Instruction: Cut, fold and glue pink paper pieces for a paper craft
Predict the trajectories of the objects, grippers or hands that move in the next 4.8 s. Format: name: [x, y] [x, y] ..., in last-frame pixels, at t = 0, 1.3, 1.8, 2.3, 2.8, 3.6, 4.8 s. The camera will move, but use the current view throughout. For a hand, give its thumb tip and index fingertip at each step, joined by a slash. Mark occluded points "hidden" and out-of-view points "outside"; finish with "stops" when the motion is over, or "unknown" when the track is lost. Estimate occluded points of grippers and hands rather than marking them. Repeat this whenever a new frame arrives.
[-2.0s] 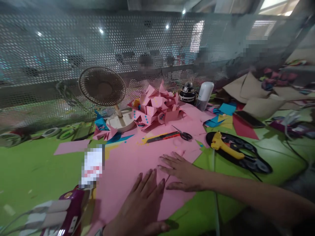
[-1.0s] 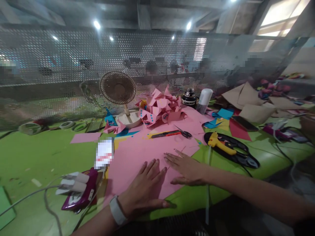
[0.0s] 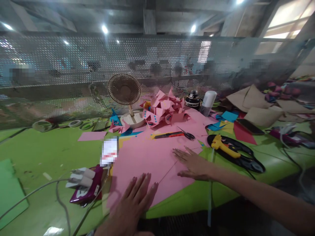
pink paper sheet: [145, 161] [157, 142] [157, 132] [166, 158] [164, 163] [154, 151] [153, 149]
left hand: outside/[158, 187] [136, 197]/[135, 168] [141, 142]/[144, 136] [144, 157]/[152, 152] [145, 174]/[151, 164] [145, 165]/[141, 171] [145, 154]/[140, 157]
right hand: [180, 176]/[172, 154] [185, 141]/[186, 142] [183, 142]/[183, 141] [187, 134]/[181, 134] [176, 157]/[169, 149] [170, 159]/[173, 160] [171, 162]/[163, 151]

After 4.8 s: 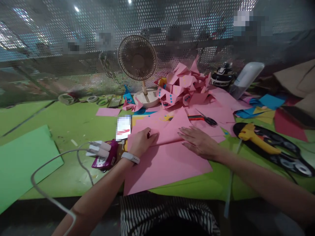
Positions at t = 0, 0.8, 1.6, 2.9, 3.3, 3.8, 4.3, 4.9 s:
pink paper sheet: [165, 130] [167, 128] [172, 128] stops
left hand: [156, 134]/[151, 137] [174, 158]/[177, 139] stops
right hand: [185, 145]/[177, 134] [192, 145]/[184, 132] [191, 128]/[197, 132] [190, 131]/[197, 135] [190, 132]/[197, 135] [190, 132]/[195, 132] [192, 128]/[194, 131] [195, 126]/[190, 123]

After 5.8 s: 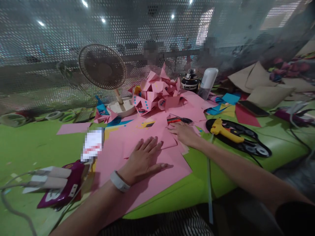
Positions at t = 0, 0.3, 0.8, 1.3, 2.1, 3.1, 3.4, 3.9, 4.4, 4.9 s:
pink paper sheet: [150, 135] [149, 135] [141, 139] [140, 141] [133, 143] [139, 141] [139, 142] [138, 143] [140, 142] [137, 141]
left hand: [166, 167]/[164, 143] [167, 168]/[165, 143] [166, 171]/[163, 144] [162, 173]/[161, 146] [145, 179]/[146, 150] [146, 172]/[147, 152] [155, 153]/[144, 159] [136, 160]/[121, 169] [121, 160]/[108, 172] [154, 161]/[154, 143]
right hand: [177, 133]/[166, 130] [176, 132]/[166, 128] [164, 144]/[160, 133] [170, 143]/[166, 133] [155, 145]/[160, 145] [162, 151]/[171, 150] [160, 154]/[170, 153] [160, 154]/[170, 152] [160, 153]/[168, 152] [180, 125]/[179, 123]

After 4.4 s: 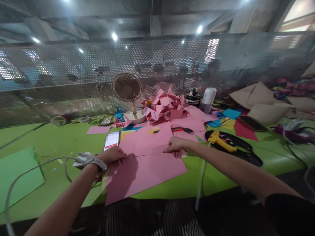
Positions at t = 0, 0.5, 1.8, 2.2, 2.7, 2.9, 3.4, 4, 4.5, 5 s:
red and black utility knife: [175, 129] [175, 129] [179, 137] [184, 143] [184, 150] [185, 151] [183, 152] [182, 147] [183, 148] [181, 150]
left hand: [133, 154]/[123, 162] [158, 159]/[159, 145] [157, 166]/[161, 149] unknown
right hand: [164, 154]/[171, 154] [182, 132]/[182, 131] [188, 140]/[185, 137] [191, 144]/[186, 142] [192, 151]/[185, 147] [194, 152]/[187, 148] [191, 154]/[184, 150] [191, 148]/[186, 144] [190, 149]/[184, 146] [188, 151]/[182, 148]

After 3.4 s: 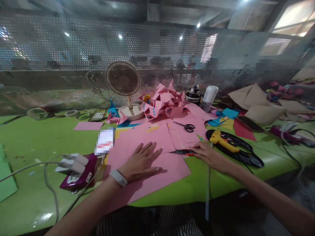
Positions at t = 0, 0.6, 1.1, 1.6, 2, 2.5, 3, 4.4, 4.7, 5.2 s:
red and black utility knife: [185, 152] [184, 147] [185, 148] [183, 150] [184, 150] [181, 149] [179, 152] [171, 154] stops
right hand: [194, 154]/[186, 150] [194, 148]/[188, 143] [193, 149]/[185, 146] [191, 152]/[184, 148] [192, 152]/[185, 149] [188, 152]/[181, 148] [187, 153]/[180, 149] [180, 156]/[172, 151] [180, 156]/[173, 152] [176, 156]/[169, 151]

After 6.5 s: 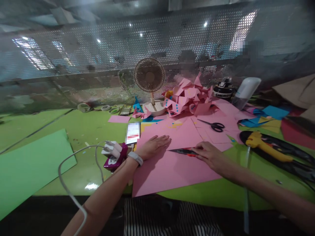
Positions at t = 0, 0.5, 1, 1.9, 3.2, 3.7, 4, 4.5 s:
red and black utility knife: [188, 152] [183, 152] [182, 150] [183, 151] [186, 163] [218, 125] [233, 131] [233, 131]
pink paper offcut: hidden hidden hidden hidden hidden [184, 131] [185, 131] [207, 110]
left hand: [166, 147]/[172, 139] [165, 146]/[172, 138] [165, 146]/[171, 137] [167, 144]/[169, 141] [168, 143]/[169, 140] [170, 148]/[167, 134] [171, 147]/[169, 135] [171, 137]/[167, 123]
right hand: [197, 155]/[189, 151] [194, 155]/[186, 151] [191, 154]/[185, 151] [189, 154]/[184, 152] [190, 163]/[183, 159] [217, 130]/[215, 125] [190, 137]/[189, 127] [218, 108]/[219, 108]

